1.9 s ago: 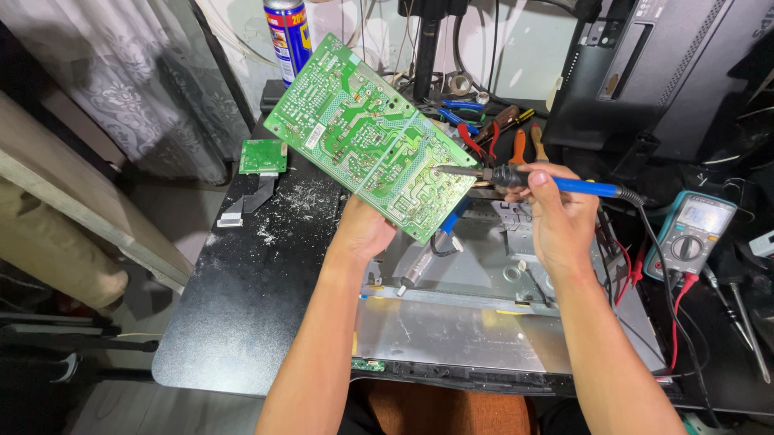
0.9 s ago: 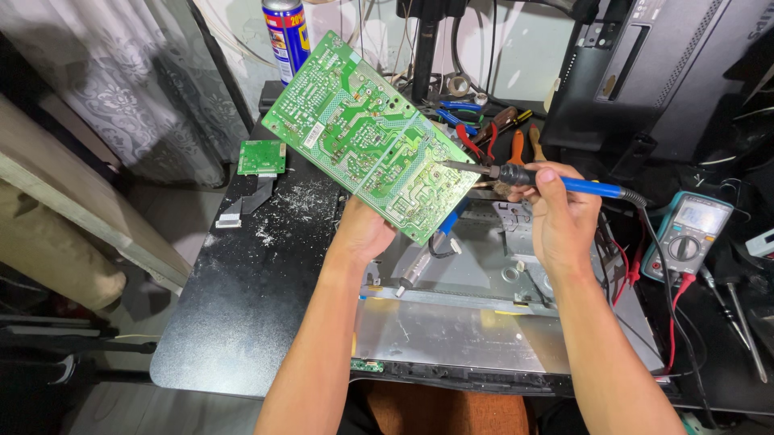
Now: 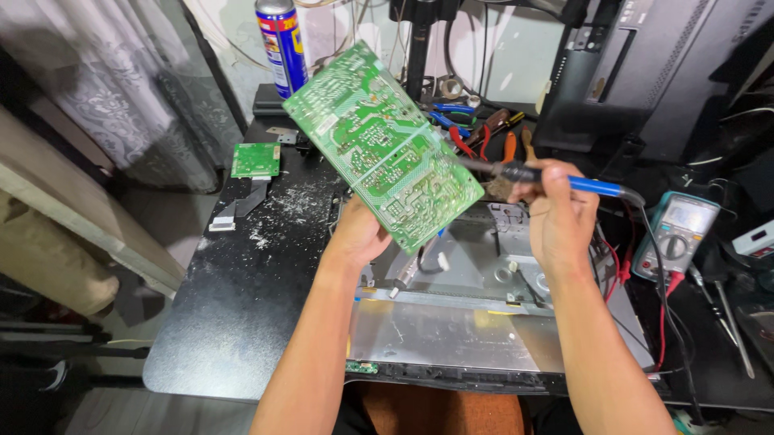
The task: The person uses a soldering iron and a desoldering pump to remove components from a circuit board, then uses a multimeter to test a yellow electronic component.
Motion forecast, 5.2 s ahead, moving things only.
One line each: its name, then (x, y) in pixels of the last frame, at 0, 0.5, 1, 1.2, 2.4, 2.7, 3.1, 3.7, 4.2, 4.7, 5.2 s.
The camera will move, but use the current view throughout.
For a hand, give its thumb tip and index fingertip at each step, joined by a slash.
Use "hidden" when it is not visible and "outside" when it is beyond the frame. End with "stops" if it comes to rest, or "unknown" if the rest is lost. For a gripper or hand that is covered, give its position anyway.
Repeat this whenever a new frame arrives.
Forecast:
large green circuit board: (383, 145) (494, 210) (518, 224) (513, 230) stops
blue-handled soldering iron: (547, 178) (588, 174) (595, 195) (579, 197) (645, 202) (638, 199) (634, 200) (656, 200) (639, 234) (613, 238) (612, 237)
small blue solder wire spool: hidden (365, 203) (365, 203) (365, 203) (365, 203) (365, 203) (366, 200) (416, 199) (475, 231) (490, 243) (495, 244)
left hand: (396, 188)/(402, 176) (478, 245)/(491, 232) (466, 220)/(476, 214) (473, 231)/(473, 216) (452, 217)/(448, 196) (372, 196)/(375, 178) (371, 204)/(370, 182) (416, 184)/(430, 184) (497, 236)/(502, 229) (503, 250)/(515, 237) (507, 252)/(515, 238)
right hand: (554, 170)/(535, 167) (546, 181)/(570, 160) (547, 198)/(580, 178) (539, 205)/(566, 182) (649, 193)/(635, 173) (635, 192)/(637, 187) (627, 193)/(631, 187) (677, 195)/(652, 186) (640, 221)/(653, 223) (611, 227)/(627, 227) (611, 225)/(628, 228)

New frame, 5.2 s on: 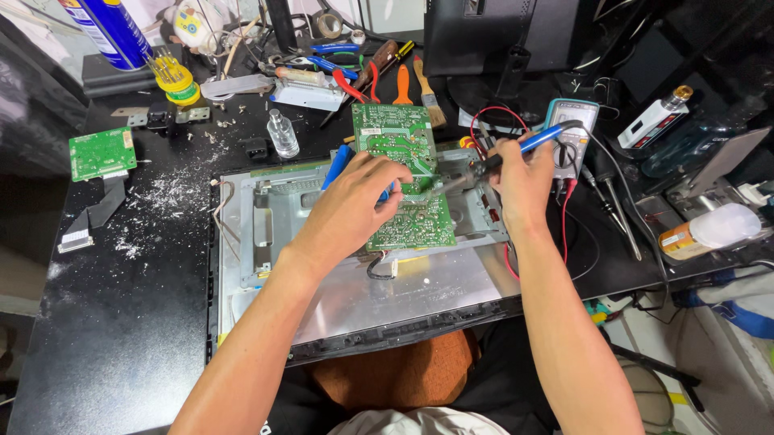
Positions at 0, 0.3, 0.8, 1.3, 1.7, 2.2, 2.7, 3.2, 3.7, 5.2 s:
blue-handled soldering iron: (505, 156) (517, 127) (431, 162) (457, 149) (512, 127) (512, 140) (504, 152) stops
small blue solder wire spool: (386, 192) (357, 173) (357, 176) (375, 194) (353, 183) (348, 182) (373, 191) stops
left hand: (399, 198)/(402, 181) (387, 174)/(379, 159) (388, 178)/(378, 161) (407, 198)/(406, 185) (375, 193)/(373, 174) (364, 190)/(373, 167) (385, 198)/(391, 189) stops
right hand: (503, 144)/(518, 143) (506, 126)/(512, 112) (399, 181)/(402, 167) (428, 156)/(439, 158) (498, 130)/(509, 117) (532, 130)/(544, 116) (520, 142)/(536, 123) (519, 146)/(533, 125) stops

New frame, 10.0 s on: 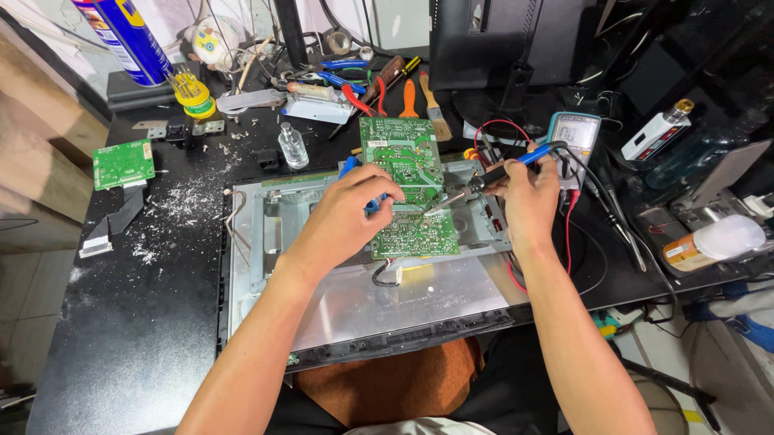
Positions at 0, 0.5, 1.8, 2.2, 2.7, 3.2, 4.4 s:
blue-handled soldering iron: (498, 173) (498, 173) (502, 169) (514, 163) (505, 159) (508, 167) (507, 175)
blue and silver desoldering pump: (347, 168) (347, 168) (347, 168) (347, 168) (347, 168) (347, 168) (325, 147)
small blue solder wire spool: (374, 204) (383, 210) (384, 204) (313, 175) (236, 196) (247, 197) (252, 193)
left hand: (393, 203)/(398, 196) (399, 209)/(402, 202) (398, 202)/(403, 192) (340, 180)/(332, 151) (255, 184)/(257, 175) (252, 179)/(253, 173) (326, 152)/(330, 134)

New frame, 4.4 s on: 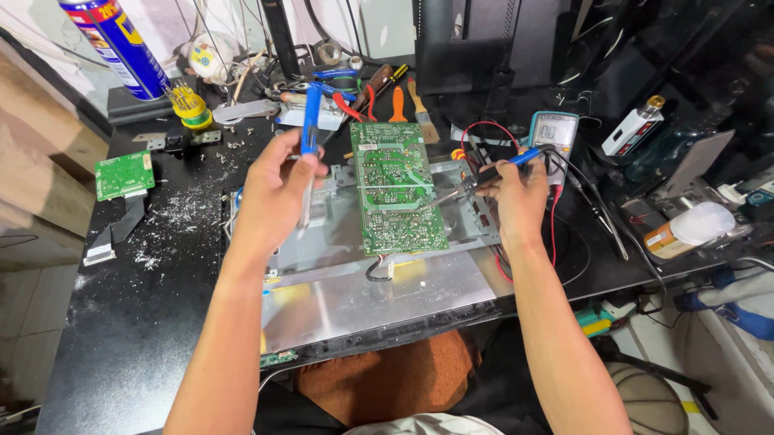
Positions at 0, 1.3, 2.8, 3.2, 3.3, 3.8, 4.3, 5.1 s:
blue-handled soldering iron: (491, 174) (488, 175) (483, 178) (483, 178) (483, 178) (510, 170) (505, 169) (510, 163)
blue and silver desoldering pump: (310, 151) (351, 156) (379, 168) (380, 168) (382, 169) (382, 161) (197, 148) (80, 196)
left hand: (313, 157)/(317, 139) (353, 152)/(343, 126) (394, 176)/(383, 147) (397, 177)/(387, 148) (398, 177)/(388, 148) (400, 168)/(391, 134) (108, 143)/(205, 152) (78, 189)/(100, 190)
right hand: (504, 162)/(510, 153) (500, 166)/(517, 150) (498, 165)/(516, 152) (498, 166)/(516, 152) (498, 165)/(516, 151) (522, 163)/(538, 149) (518, 161)/(532, 149) (518, 160)/(534, 138)

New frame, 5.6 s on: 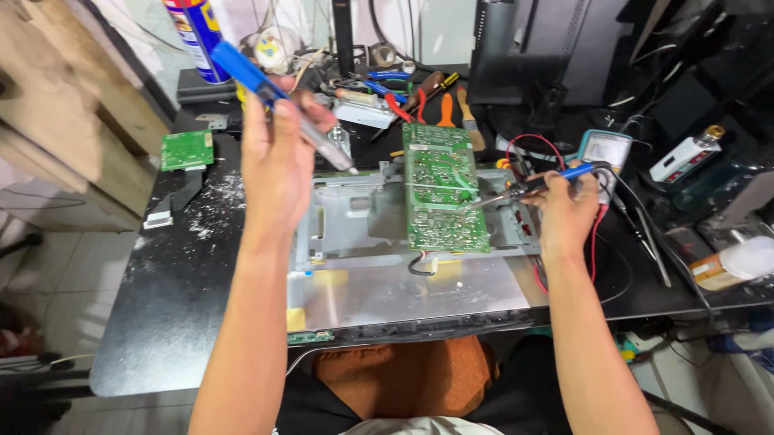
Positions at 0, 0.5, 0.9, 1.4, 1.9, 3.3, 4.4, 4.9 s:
blue-handled soldering iron: (539, 184) (530, 186) (531, 185) (528, 186) (527, 186) (550, 179) (520, 150) (537, 139)
blue and silver desoldering pump: (284, 106) (399, 134) (413, 141) (430, 153) (442, 157) (334, 128) (176, 160) (241, 187)
left hand: (283, 105)/(290, 82) (401, 124)/(405, 100) (416, 135)/(416, 116) (439, 152)/(440, 133) (457, 162)/(456, 140) (272, 110)/(334, 134) (167, 145)/(180, 147) (257, 171)/(249, 186)
right hand: (553, 174)/(566, 162) (549, 175)/(565, 161) (549, 174)/(566, 160) (546, 174)/(563, 160) (547, 174)/(563, 160) (563, 170)/(581, 156) (533, 140)/(557, 121) (554, 134)/(549, 140)

